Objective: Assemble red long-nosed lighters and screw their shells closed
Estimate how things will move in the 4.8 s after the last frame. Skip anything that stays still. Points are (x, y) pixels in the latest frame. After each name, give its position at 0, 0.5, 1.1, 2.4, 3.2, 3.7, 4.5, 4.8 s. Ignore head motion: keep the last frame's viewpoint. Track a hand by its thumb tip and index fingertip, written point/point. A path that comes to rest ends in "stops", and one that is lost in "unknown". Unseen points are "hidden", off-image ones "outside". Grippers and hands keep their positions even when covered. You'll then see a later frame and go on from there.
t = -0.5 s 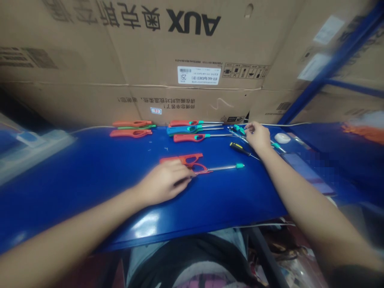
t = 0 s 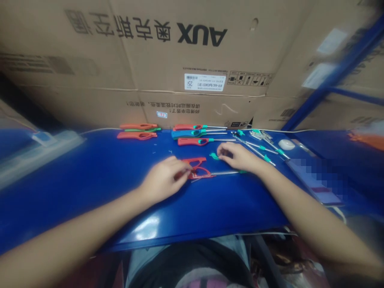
red lighter body with long metal nozzle: (203, 173) (202, 173) (200, 178) (196, 180) (197, 181) (199, 181) (203, 177) (204, 176)
teal plastic trigger: (214, 156) (212, 152) (199, 174) (195, 176) (197, 177) (198, 178) stops
left hand: (188, 173)/(192, 172) (190, 175)/(191, 174) (192, 179)/(192, 175) (191, 183)/(194, 176) (193, 183)/(196, 180) (194, 183)/(196, 179) (193, 183)/(197, 176) (192, 183)/(199, 174)
right hand: (220, 156)/(220, 156) (218, 156)/(218, 158) (207, 174)/(207, 176) (205, 177)/(205, 182) (205, 180)/(204, 182) (208, 180)/(203, 180) (244, 141)/(242, 138) (252, 139)/(253, 135)

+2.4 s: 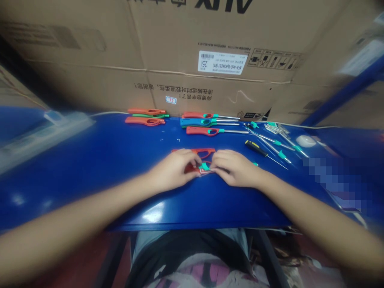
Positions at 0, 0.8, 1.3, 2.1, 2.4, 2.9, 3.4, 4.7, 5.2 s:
red lighter body with long metal nozzle: (205, 170) (205, 172) (207, 172) (212, 168) (213, 167) (215, 168) (214, 168) (208, 169) (208, 169)
small metal igniter part: hidden hidden hidden hidden hidden (267, 132) (218, 148) (205, 159) (203, 160)
left hand: (198, 173)/(202, 167) (201, 173)/(204, 170) (202, 174)/(203, 169) (201, 173)/(204, 166) (199, 173)/(207, 165) (201, 173)/(208, 165) (209, 168)/(210, 149) (201, 161)/(197, 167) (198, 157)/(195, 165)
right hand: (213, 169)/(213, 174) (213, 171)/(212, 174) (217, 171)/(211, 171) (258, 134)/(255, 131) (267, 132)/(267, 128) (264, 135)/(267, 136) (219, 146)/(223, 144) (209, 161)/(213, 161) (206, 160)/(209, 164)

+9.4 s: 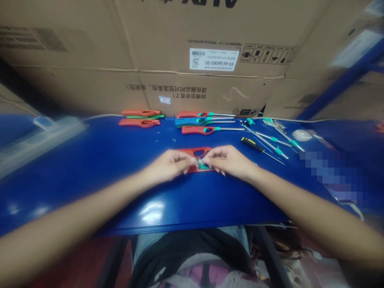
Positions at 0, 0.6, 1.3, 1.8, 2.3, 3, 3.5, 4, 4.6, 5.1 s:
left hand: (197, 160)/(191, 171) (197, 158)/(190, 170) (198, 160)/(196, 168) (199, 158)/(194, 170) (199, 159)/(194, 171) (198, 158)/(200, 162) (198, 159)/(198, 165) (195, 158)/(193, 166) (188, 170)/(189, 169) (187, 171)/(191, 171)
right hand: (202, 161)/(204, 164) (203, 158)/(205, 162) (202, 156)/(208, 162) (200, 158)/(206, 162) (201, 157)/(207, 161) (203, 154)/(205, 159) (201, 157)/(206, 160) (202, 159)/(203, 160) (209, 172)/(200, 168) (209, 172)/(209, 170)

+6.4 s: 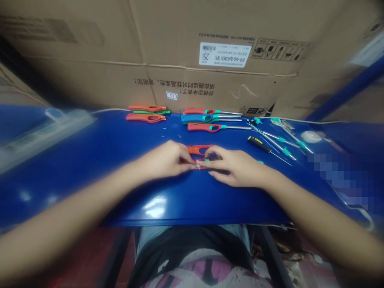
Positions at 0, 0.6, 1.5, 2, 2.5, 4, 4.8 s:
red lighter shell cover half: (196, 149) (196, 149) (196, 149) (196, 150) (203, 144) (200, 162) (200, 162)
left hand: (194, 168)/(198, 167) (193, 167)/(197, 167) (195, 166)/(200, 164) (176, 154)/(185, 154) (192, 151)/(194, 138) (190, 167)/(193, 161) (189, 168)/(192, 162)
right hand: (213, 174)/(200, 166) (217, 160)/(203, 154) (221, 165)/(221, 165) (222, 152)/(213, 152) (220, 145)/(221, 146) (213, 168)/(210, 159) (213, 167)/(210, 159)

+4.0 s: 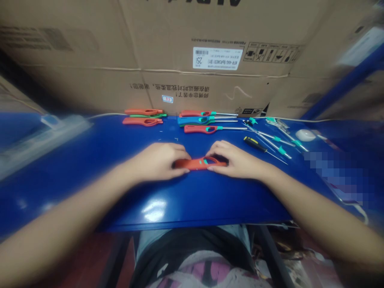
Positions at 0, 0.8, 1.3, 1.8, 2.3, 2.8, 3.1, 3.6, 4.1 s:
red lighter body with long metal nozzle: (205, 167) (204, 167) (205, 167) (204, 162) (205, 156) (207, 154) (205, 160) (207, 158) (209, 157)
red lighter shell cover half: (197, 164) (197, 164) (196, 164) (197, 160) (198, 154) (197, 153) (196, 158) (197, 159) (201, 158)
left hand: (187, 169)/(190, 163) (186, 170)/(189, 163) (185, 170)/(189, 163) (186, 164)/(187, 161) (188, 159)/(182, 161) (190, 158)/(191, 148) (194, 165)/(190, 160) (195, 167)/(188, 164) (196, 165)/(196, 159)
right hand: (210, 169)/(206, 161) (210, 169)/(207, 160) (209, 170)/(207, 161) (210, 166)/(208, 163) (212, 158)/(213, 154) (216, 150)/(216, 153) (210, 164)/(205, 158) (211, 161)/(210, 158) (213, 158)/(213, 158)

